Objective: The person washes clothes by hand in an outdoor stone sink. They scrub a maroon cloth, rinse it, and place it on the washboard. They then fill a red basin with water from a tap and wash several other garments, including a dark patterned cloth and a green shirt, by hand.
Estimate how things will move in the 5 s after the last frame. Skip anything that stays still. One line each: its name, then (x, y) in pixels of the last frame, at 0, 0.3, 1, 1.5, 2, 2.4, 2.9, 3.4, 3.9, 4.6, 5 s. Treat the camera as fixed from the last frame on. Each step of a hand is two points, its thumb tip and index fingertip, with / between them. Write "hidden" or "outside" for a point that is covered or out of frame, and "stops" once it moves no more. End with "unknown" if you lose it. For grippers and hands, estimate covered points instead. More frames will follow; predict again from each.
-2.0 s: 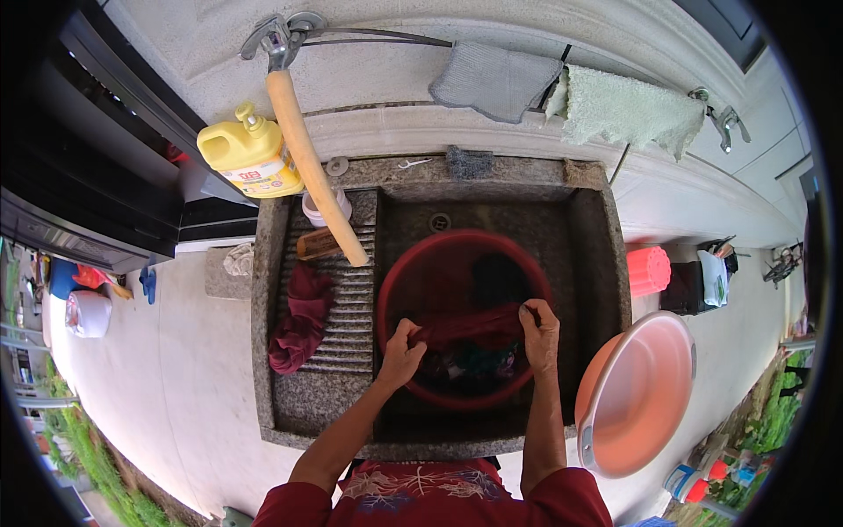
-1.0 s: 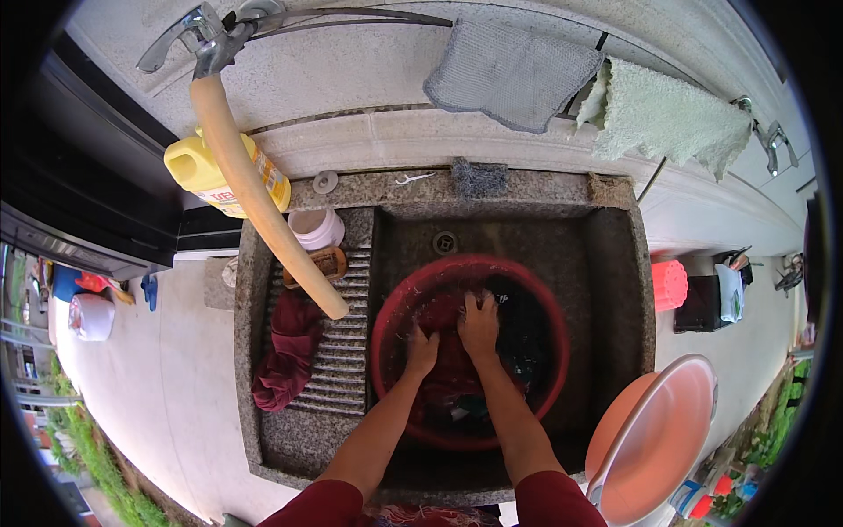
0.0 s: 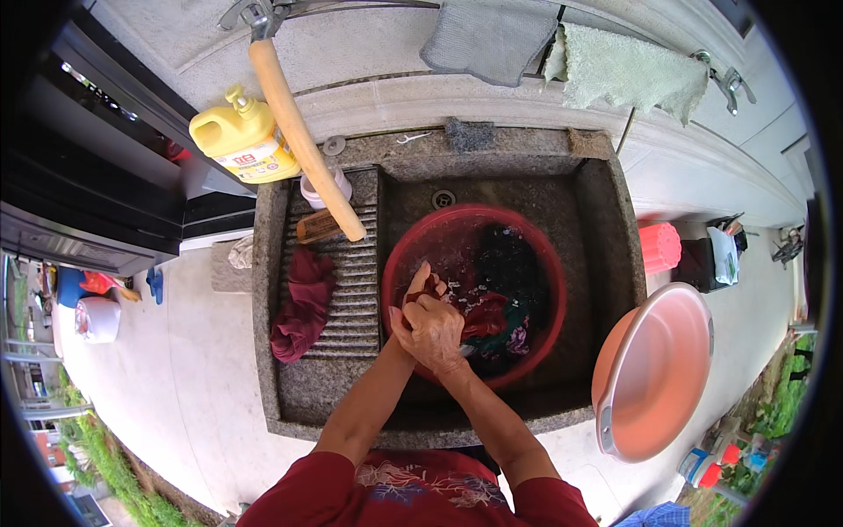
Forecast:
dark red garment: (468, 314) (470, 305) (453, 273) (462, 302) (446, 284) (442, 268) (450, 307) (440, 311) (468, 314) (466, 285) (460, 296)
left hand: (426, 273)/(442, 278) (439, 271)/(445, 274) (420, 252)/(439, 249) (419, 274)/(440, 270) (434, 279)/(430, 265) (405, 257)/(420, 255) (453, 320)/(450, 283) (423, 313)/(415, 316) (405, 314)/(388, 298) (439, 266)/(426, 262) (440, 280)/(430, 273)
right hand: (397, 309)/(415, 319) (496, 240)/(499, 248) (450, 281)/(454, 274) (416, 281)/(426, 279) (461, 262)/(464, 244) (437, 274)/(435, 258) (457, 290)/(461, 282) (464, 317)/(465, 294) (541, 306)/(539, 301) (491, 253)/(496, 240) (469, 271)/(475, 252)

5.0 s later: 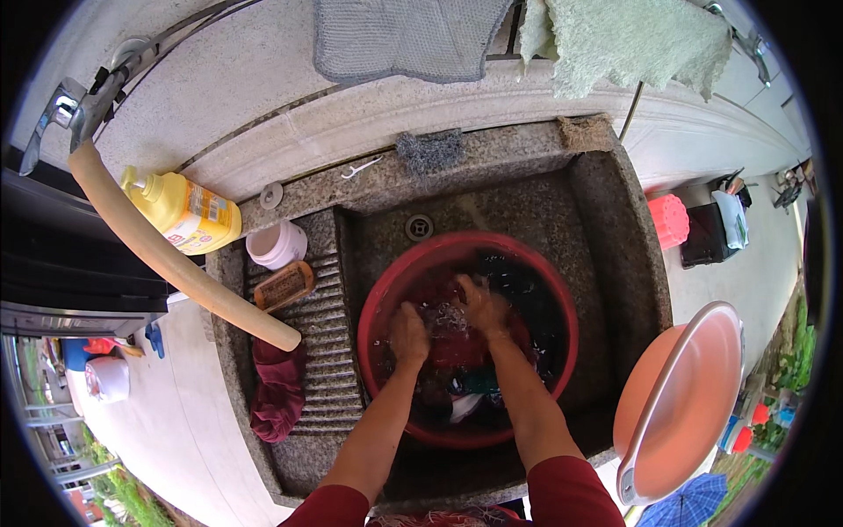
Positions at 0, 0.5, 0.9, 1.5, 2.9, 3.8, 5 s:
dark red garment: (452, 332) (444, 327) (460, 361) (430, 383) (439, 337) (414, 362) (433, 316)
left hand: (427, 318)/(414, 312) (390, 313)/(394, 305) (417, 338)/(434, 337) (389, 346)/(409, 339) (430, 327)/(424, 312) (346, 370)/(352, 339) (423, 328)/(410, 312)
right hand: (458, 302)/(462, 279) (498, 311)/(486, 299) (400, 338)/(416, 346) (457, 328)/(464, 330) (444, 319)/(445, 309) (523, 309)/(522, 310) (446, 317)/(447, 304)

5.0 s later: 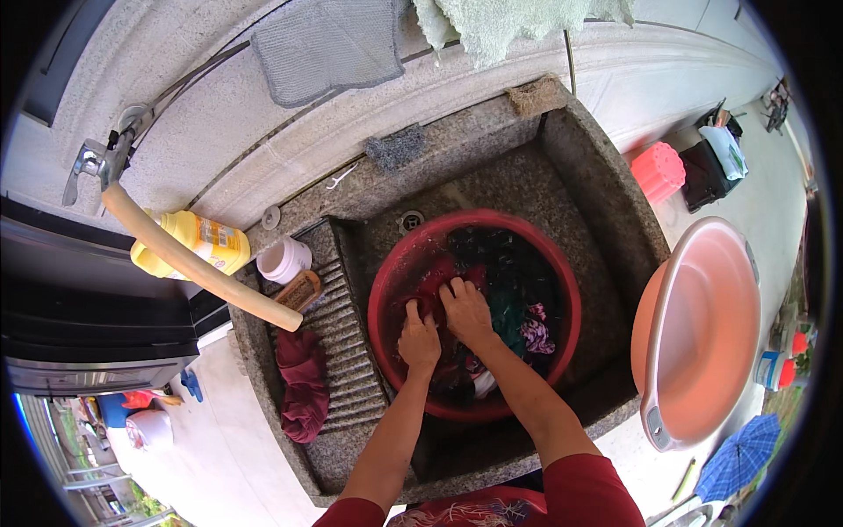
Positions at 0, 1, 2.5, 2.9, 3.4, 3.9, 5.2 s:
dark red garment: (439, 303) (318, 307) (417, 387) (427, 394) (457, 357) (453, 340) (435, 341)
left hand: (431, 315)/(417, 303) (159, 274)/(184, 207) (363, 329)/(439, 349) (399, 359)/(451, 342) (436, 327)/(441, 324) (433, 320)/(469, 311) (479, 366)/(477, 353)
right hand: (452, 302)/(451, 290) (405, 353)/(393, 274) (428, 434)/(398, 424) (435, 473)/(408, 470) (518, 392)/(511, 376) (518, 389)/(473, 375) (514, 328)/(517, 316)

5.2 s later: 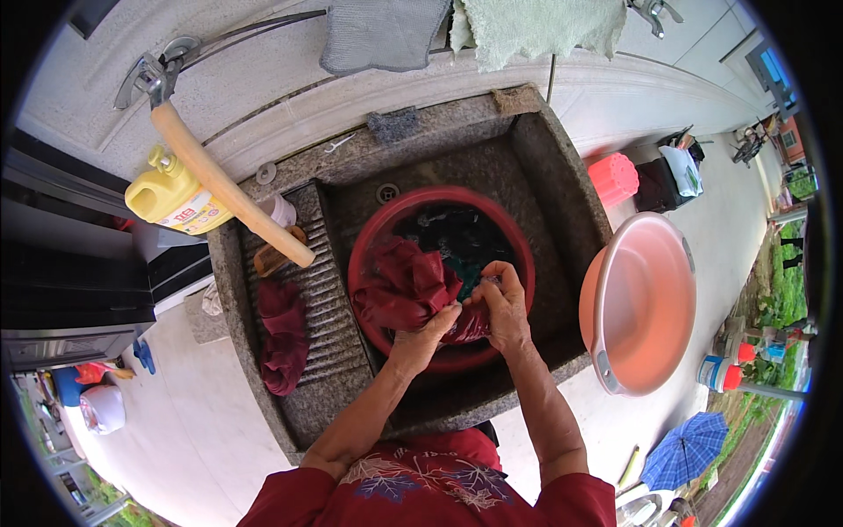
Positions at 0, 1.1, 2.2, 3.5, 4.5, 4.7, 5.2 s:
dark red garment: (415, 290) (429, 312) (426, 275) (460, 336) (445, 368) (457, 384) (466, 386)
left hand: (454, 311)/(452, 300) (442, 285)/(441, 292) (451, 303)/(450, 287) (453, 303)/(471, 305) (477, 346)/(473, 332) (494, 356)/(489, 354) (485, 350)/(481, 348)
right hand: (481, 282)/(484, 272) (488, 314)/(479, 301) (448, 374)/(441, 349) (474, 306)/(465, 246) (423, 321)/(418, 313) (429, 333)/(440, 329) (416, 320)/(430, 321)

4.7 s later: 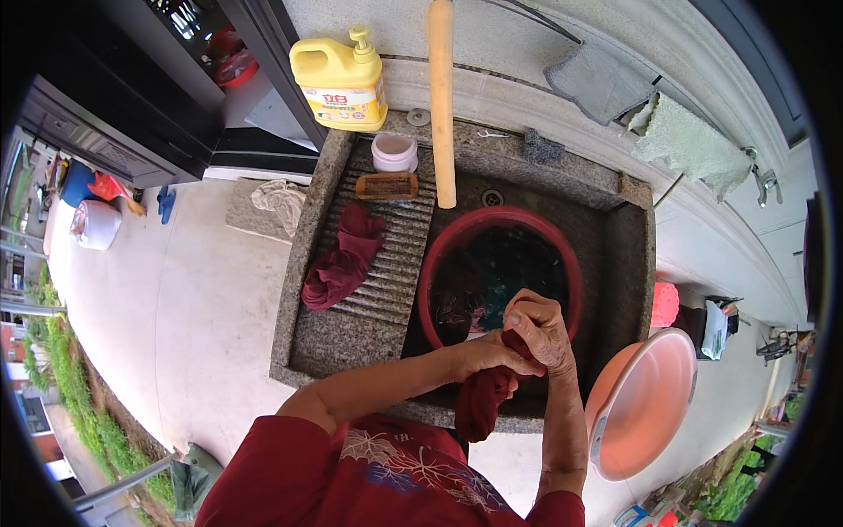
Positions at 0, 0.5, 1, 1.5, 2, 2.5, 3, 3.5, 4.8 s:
dark red garment: (490, 379) (480, 390) (480, 375) (425, 314) (362, 318) (384, 308) stops
green garment with white print: (501, 298) (501, 298) (501, 298) (501, 298) (500, 299) (510, 300) (505, 285) (474, 288) (497, 280)
left hand: (533, 370)/(527, 368) (517, 366)/(514, 364) (515, 346)/(510, 349) (437, 328)/(420, 286) (362, 346)/(361, 302) (469, 312)/(476, 281) (488, 264)/(480, 260) (457, 294)/(464, 270) (482, 258)/(484, 260)
right hand: (506, 320)/(506, 325) (481, 310)/(489, 318) (484, 297)/(492, 305) (547, 297)/(544, 288) (488, 318)/(498, 302) (527, 300)/(523, 292) (528, 296)/(532, 280) (477, 302)/(488, 287) (523, 254)/(524, 272)

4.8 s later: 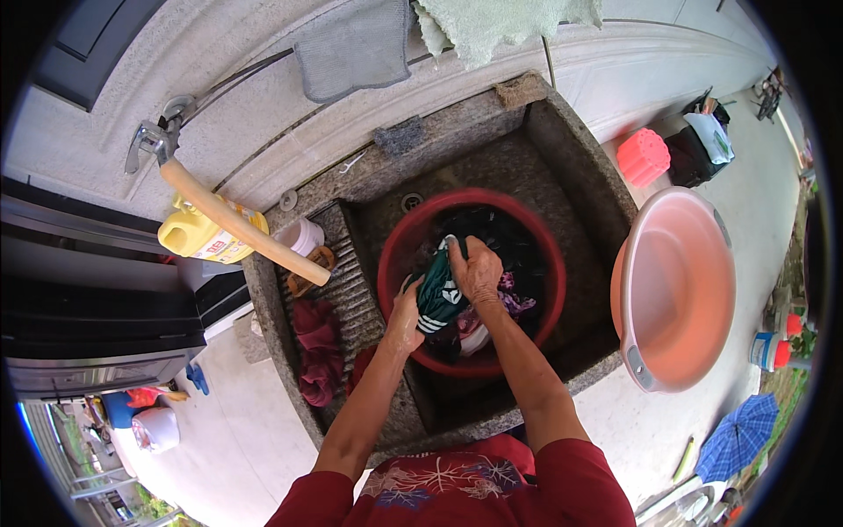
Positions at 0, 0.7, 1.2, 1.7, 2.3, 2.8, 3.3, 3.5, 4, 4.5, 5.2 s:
green garment with white print: (441, 287) (435, 281) (424, 302) (457, 297) (431, 307) (425, 314) (472, 304) (474, 299) (453, 295) (437, 322) (439, 317)
left hand: (421, 273)/(430, 269) (405, 273)/(423, 281) (413, 286)/(433, 284) (437, 311)/(420, 298) (420, 309)/(417, 287) (383, 287)/(353, 287) (438, 297)/(422, 283) (438, 293)/(423, 277) (390, 282)/(415, 280) (381, 333)/(397, 324) (412, 309)/(405, 297)
right hand: (451, 243)/(467, 255) (450, 283)/(454, 284) (414, 254)/(429, 259) (474, 243)/(479, 243) (458, 318)/(453, 304) (515, 263)/(518, 271) (464, 283)/(469, 271) (474, 291)/(475, 281) (404, 317)/(404, 294) (371, 348)/(388, 349) (478, 278)/(472, 277)

